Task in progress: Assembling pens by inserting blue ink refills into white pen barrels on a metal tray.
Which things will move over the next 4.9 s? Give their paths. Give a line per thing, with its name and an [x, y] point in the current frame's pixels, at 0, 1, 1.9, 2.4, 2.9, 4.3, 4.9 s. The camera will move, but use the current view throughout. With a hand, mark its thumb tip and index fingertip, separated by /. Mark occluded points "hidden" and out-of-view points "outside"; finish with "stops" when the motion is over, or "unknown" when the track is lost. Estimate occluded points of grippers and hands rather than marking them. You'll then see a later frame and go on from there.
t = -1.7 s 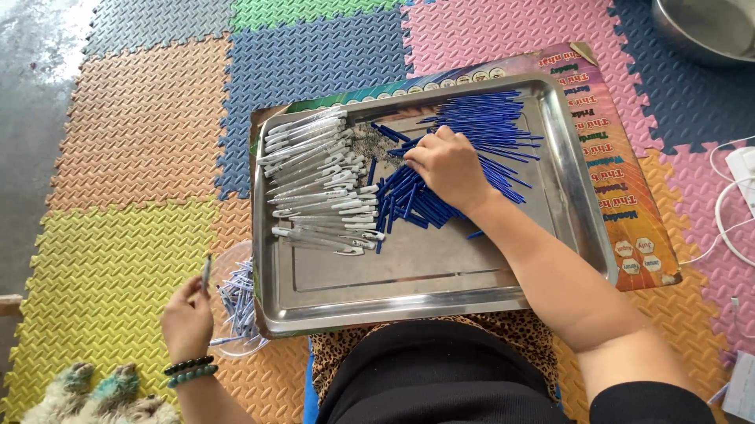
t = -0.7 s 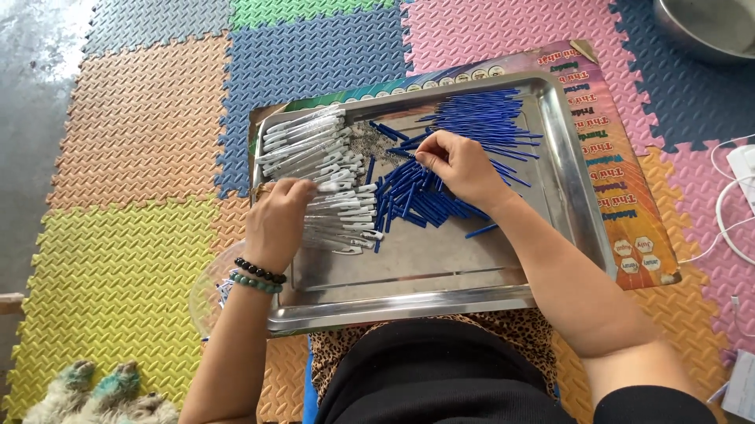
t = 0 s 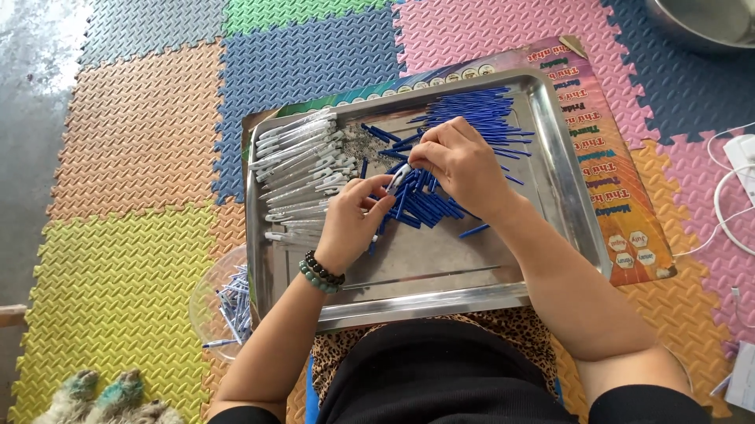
white pen barrel: [388, 196] [382, 207] [391, 213] [383, 211] [388, 213] [390, 208] [391, 206]
thin blue ink refill: hidden [461, 153] [419, 168] hidden hidden hidden hidden
left hand: [390, 199]/[391, 176] [387, 199]/[387, 180] [395, 217]/[398, 192] [385, 208]/[384, 176] [390, 210]/[391, 179] [391, 210]/[399, 188] [389, 210]/[396, 186]
right hand: [411, 159]/[410, 157] [476, 152]/[475, 151] [430, 154]/[422, 152] [440, 176]/[447, 170] [422, 168]/[419, 165] [431, 151]/[427, 144] [433, 152]/[424, 146]

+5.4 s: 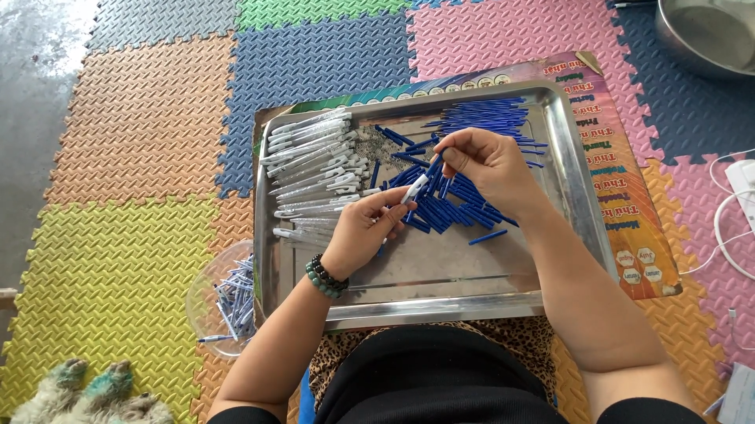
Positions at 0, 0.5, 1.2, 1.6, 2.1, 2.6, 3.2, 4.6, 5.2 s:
white pen barrel: [402, 207] [400, 204] [402, 206] [402, 204] [389, 199] [387, 194] [194, 253] hidden hidden
left hand: [401, 211]/[407, 187] [399, 208]/[404, 188] [400, 209]/[405, 192] [400, 208]/[406, 191] [388, 196]/[394, 176] [385, 194]/[389, 171] [196, 267]/[192, 254] [353, 194]/[356, 186] [408, 197]/[410, 177]
right hand: [448, 153]/[439, 150] [431, 170]/[423, 170] [432, 171]/[425, 181] [431, 169]/[425, 172] [421, 165]/[411, 151] [420, 164]/[412, 157] [428, 176]/[428, 175] [432, 161]/[428, 148] [418, 171]/[419, 161]

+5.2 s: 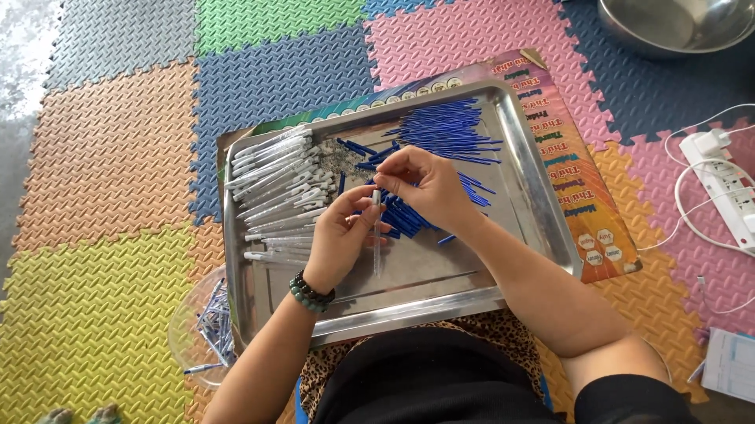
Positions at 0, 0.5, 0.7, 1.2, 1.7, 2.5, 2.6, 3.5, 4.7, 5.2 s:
white pen barrel: [376, 230] [374, 230] [375, 228] [376, 231] [374, 234] [372, 233] [371, 231] [355, 222] [371, 238] [381, 247]
thin blue ink refill: hidden hidden hidden hidden [395, 174] [372, 230] [371, 231] [356, 228] hidden hidden
left hand: [375, 207]/[376, 186] [373, 209]/[376, 195] [373, 209]/[376, 195] [375, 211]/[377, 189] [373, 212]/[376, 188] [373, 210]/[370, 176] [368, 204]/[361, 170] [348, 193]/[344, 165] [376, 216]/[377, 190] [387, 230]/[391, 201]
right hand: [381, 180]/[380, 171] [384, 185]/[384, 177] [387, 186]/[384, 184] [457, 173]/[457, 174] [411, 164]/[406, 165] [406, 181]/[396, 164] [429, 203]/[423, 193] [437, 188]/[443, 182] [392, 183]/[399, 182] [391, 185]/[397, 169]

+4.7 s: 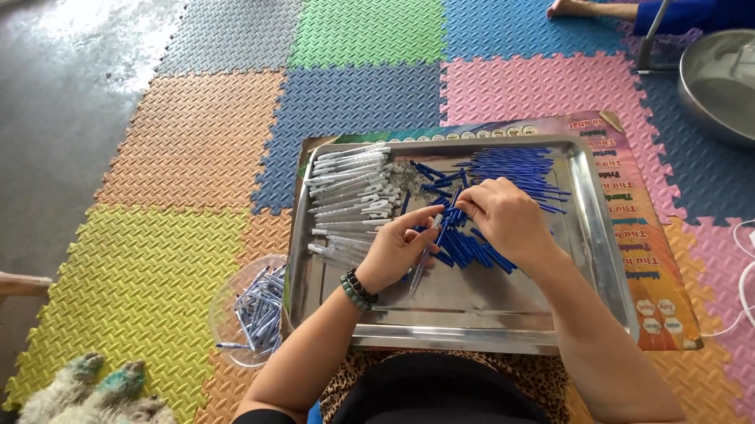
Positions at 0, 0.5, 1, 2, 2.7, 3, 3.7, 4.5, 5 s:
white pen barrel: [425, 253] [433, 264] [434, 261] [432, 258] [436, 248] [434, 243] [429, 237] hidden hidden
left hand: [435, 233]/[439, 209] [443, 248]/[451, 222] [441, 242]/[448, 224] [436, 235]/[443, 223] [438, 244]/[446, 222] [437, 243]/[444, 221] [434, 238]/[441, 219] [288, 229]/[276, 194] [256, 260]/[249, 244]
right hand: [458, 205]/[464, 205] [459, 206]/[467, 193] [461, 200]/[459, 189] [454, 209]/[456, 186] [471, 190]/[465, 178] [472, 189]/[465, 181] [464, 197]/[453, 196] [499, 196]/[495, 188] [453, 200]/[447, 189]

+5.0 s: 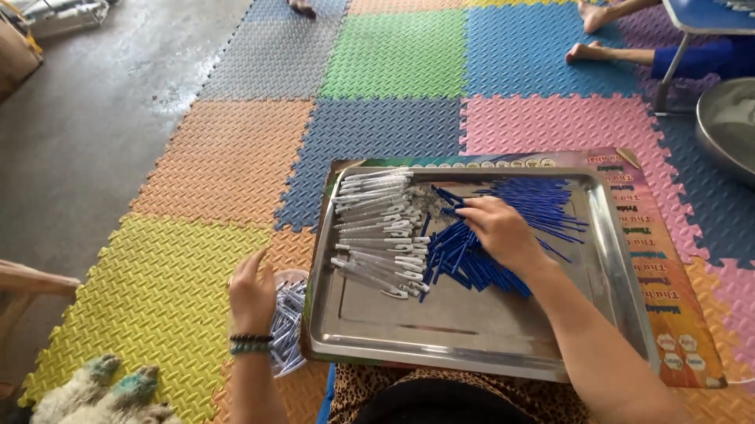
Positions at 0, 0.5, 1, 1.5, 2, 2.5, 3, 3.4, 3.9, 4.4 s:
white pen barrel: hidden hidden [412, 237] [438, 242] [449, 255] [444, 253] [432, 248] [439, 259] [448, 280] [452, 269]
thin blue ink refill: hidden hidden hidden hidden hidden hidden [520, 238] [479, 214] [477, 250] hidden
left hand: [272, 271]/[267, 255] [391, 265]/[390, 264] [417, 243]/[419, 227] [446, 235]/[442, 213] [455, 256]/[454, 230] [449, 251]/[442, 206] [438, 235]/[431, 198] [446, 250]/[446, 218] [458, 277]/[470, 244] [455, 268]/[462, 232]
right hand: [467, 224]/[462, 213] [455, 233]/[460, 229] [453, 227]/[459, 228] [463, 230]/[468, 222] [467, 214]/[473, 202] [524, 220]/[523, 216] [528, 233]/[528, 232] [494, 210]/[487, 210] [485, 235]/[489, 217] [482, 227]/[471, 207]

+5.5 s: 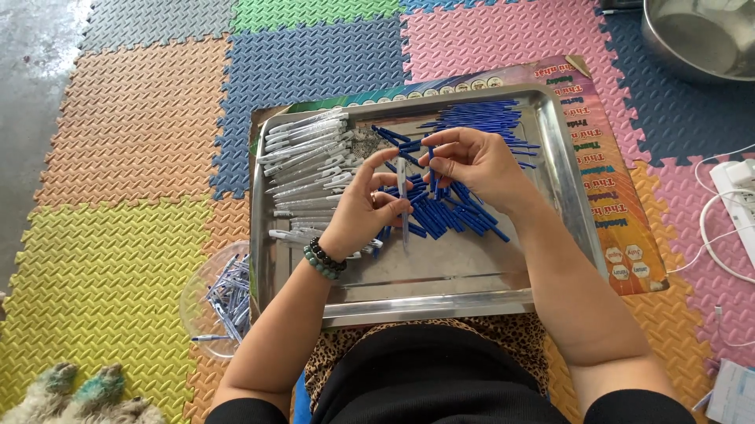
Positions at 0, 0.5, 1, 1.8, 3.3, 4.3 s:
left hand: [404, 202]/[393, 150] [407, 208]/[408, 169] [410, 218]/[418, 181] [410, 214]/[415, 176] [402, 207]/[406, 172] [237, 237]/[237, 227]
right hand: [432, 162]/[425, 142] [433, 165]/[424, 159] [435, 173]/[432, 160] [442, 156]/[432, 160] [428, 155]/[425, 160] [429, 169]/[435, 163]

